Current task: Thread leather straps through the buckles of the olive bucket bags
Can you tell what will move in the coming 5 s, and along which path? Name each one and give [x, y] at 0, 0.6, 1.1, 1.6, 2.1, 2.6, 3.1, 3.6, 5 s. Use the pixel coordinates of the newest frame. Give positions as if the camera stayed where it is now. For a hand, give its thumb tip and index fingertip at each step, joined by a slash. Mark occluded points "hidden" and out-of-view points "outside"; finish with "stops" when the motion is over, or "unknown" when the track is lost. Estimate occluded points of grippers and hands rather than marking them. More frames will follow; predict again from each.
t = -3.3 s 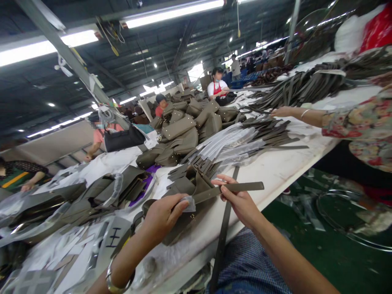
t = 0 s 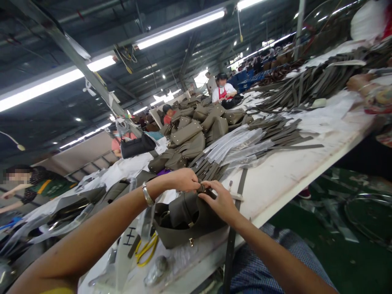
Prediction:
olive bucket bag: [189, 219] [192, 221] [194, 220] [195, 221] [195, 221] [197, 219] [197, 218] [198, 219] [200, 224]
olive strap in plastic wrap: [149, 216] [159, 224] [162, 228] [159, 234] [162, 238] [165, 226] [193, 194] [195, 194] [196, 199]
left hand: [198, 186]/[192, 194] [205, 189]/[197, 194] [205, 191]/[205, 184] [202, 194]/[205, 183] [207, 199]/[207, 192] [209, 199]/[207, 193] [206, 198]/[204, 191] [206, 198]/[204, 191] [207, 203]/[204, 194]
right hand: [201, 194]/[202, 187] [203, 194]/[204, 188] [207, 194]/[209, 191] [207, 194]/[207, 193] [210, 196]/[210, 196] [213, 196]/[213, 196] [237, 203]/[236, 203] [241, 203]/[239, 202] [210, 203]/[209, 198]

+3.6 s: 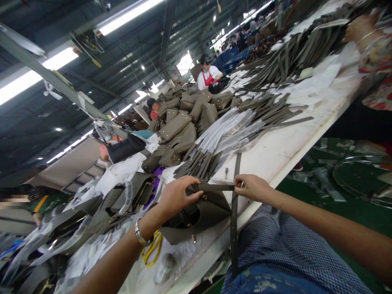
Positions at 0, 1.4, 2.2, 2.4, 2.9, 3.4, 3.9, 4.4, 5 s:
olive bucket bag: [195, 216] [196, 220] [196, 221] [197, 219] [196, 220] [197, 222] [199, 226] [200, 225] [192, 220]
olive strap in plastic wrap: [190, 189] [191, 195] [190, 195] [190, 194] [191, 195] [192, 194] [194, 199] [192, 199] [176, 206]
white-handled awl: [220, 181] [220, 181] [220, 181] [221, 181] [224, 167] [212, 195] [205, 210] [203, 201] hidden
left hand: [201, 192]/[198, 186] [202, 197]/[199, 188] [199, 197]/[198, 189] [199, 196]/[198, 189] [199, 196]/[198, 188] [200, 196]/[200, 188] [201, 200]/[201, 190] [200, 200]/[201, 190] [174, 212]/[175, 210]
right hand: [238, 189]/[236, 189] [206, 196]/[205, 191] [209, 189]/[209, 193] [221, 181]/[219, 181] [221, 169]/[219, 169] [207, 196]/[209, 201] [205, 203]/[207, 208] [204, 199]/[207, 205] [185, 178]/[182, 170]

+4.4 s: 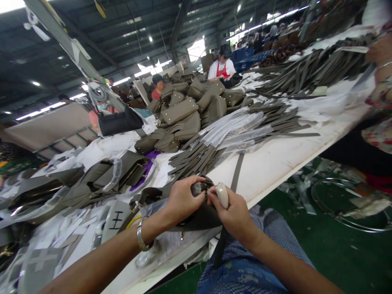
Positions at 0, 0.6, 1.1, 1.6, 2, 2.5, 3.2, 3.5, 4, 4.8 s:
olive bucket bag: [195, 216] [188, 210] [188, 210] [188, 210] [188, 210] [187, 209] [174, 215] [176, 217] [182, 217] [189, 212]
olive strap in plastic wrap: [196, 189] [180, 194] [163, 174] [148, 154] [173, 135] [200, 138] [217, 140] [203, 144] [213, 131] [199, 154]
left hand: [205, 192]/[206, 183] [178, 200]/[177, 198] [125, 203]/[131, 202] [96, 180]/[121, 190] [108, 176]/[120, 181] [129, 217]/[134, 203] [123, 188]/[126, 175] [136, 191]/[140, 178] [152, 183]/[152, 190] [172, 172]/[174, 170]
right hand: [213, 192]/[213, 199] [195, 166]/[190, 157] [195, 149]/[208, 160] [159, 146]/[168, 135] [109, 184]/[97, 158] [141, 169]/[161, 175] [152, 175]/[168, 180] [142, 177]/[149, 177] [120, 191]/[109, 191] [152, 158]/[153, 150]

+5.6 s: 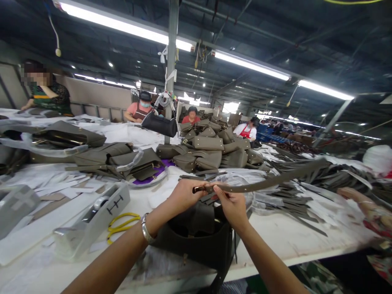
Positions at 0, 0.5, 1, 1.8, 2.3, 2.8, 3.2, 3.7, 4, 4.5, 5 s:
olive strap in plastic wrap: [246, 193] [247, 194] [250, 194] [244, 194] [240, 197] [239, 190] [233, 188] [227, 188] [226, 187] [224, 188] [227, 190]
left hand: [206, 192]/[212, 191] [208, 192]/[211, 182] [208, 193]/[210, 182] [199, 195]/[196, 185] [197, 194]/[193, 180] [201, 198]/[196, 186] [187, 194]/[188, 189] [186, 200]/[186, 187] [176, 201]/[179, 192] [180, 204]/[180, 192] [182, 194]/[181, 196]
right hand: [215, 187]/[210, 185] [226, 181]/[222, 180] [222, 184]/[218, 184] [262, 163]/[253, 160] [222, 182]/[231, 194] [204, 189]/[205, 188] [197, 197]/[193, 188] [192, 191]/[189, 190] [195, 193]/[192, 192] [194, 198]/[189, 197] [194, 199]/[192, 199]

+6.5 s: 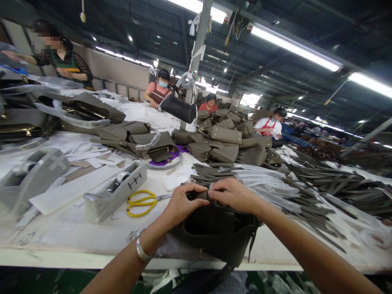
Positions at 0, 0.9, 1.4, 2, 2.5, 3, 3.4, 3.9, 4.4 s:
olive bucket bag: [216, 230] [220, 226] [216, 226] [221, 227] [228, 229] [245, 236] [250, 237] [255, 246] [263, 249]
olive strap in plastic wrap: [252, 191] [253, 192] [257, 197] [269, 192] [273, 192] [261, 170] [279, 166] [286, 174] [293, 179]
left hand: [208, 201]/[206, 191] [200, 195]/[201, 185] unknown
right hand: [211, 192]/[218, 203] [209, 204]/[210, 194] [206, 206]/[210, 197] [217, 196]/[216, 185] [252, 205]/[245, 215] [268, 159]/[259, 162] [270, 163]/[257, 169] [277, 177]/[261, 173] [288, 178]/[275, 175]

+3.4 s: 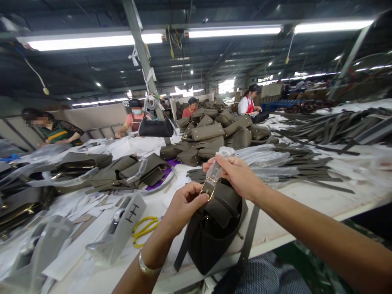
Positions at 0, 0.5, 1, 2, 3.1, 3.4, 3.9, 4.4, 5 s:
olive bucket bag: [216, 227] [221, 233] [229, 232] [225, 233] [224, 217] [231, 218] [273, 236] [277, 236] [273, 235]
olive strap in plastic wrap: [224, 154] [233, 158] [240, 159] [235, 154] [227, 157] [233, 148] [264, 156] [271, 162] [263, 161]
left hand: [209, 196]/[208, 198] [209, 192]/[215, 188] [218, 187]/[214, 196] [212, 185]/[215, 181] [199, 235]/[198, 215] [216, 217]/[213, 208] [279, 220]/[268, 222] [292, 245]/[286, 236] [286, 237]/[278, 230]
right hand: [216, 154]/[211, 163] [224, 164]/[212, 166] [234, 161]/[223, 162] [202, 210]/[198, 206] [207, 253]/[208, 236] [227, 217]/[225, 218] [265, 246]/[263, 244] [288, 248]/[281, 259] [282, 247]/[281, 262]

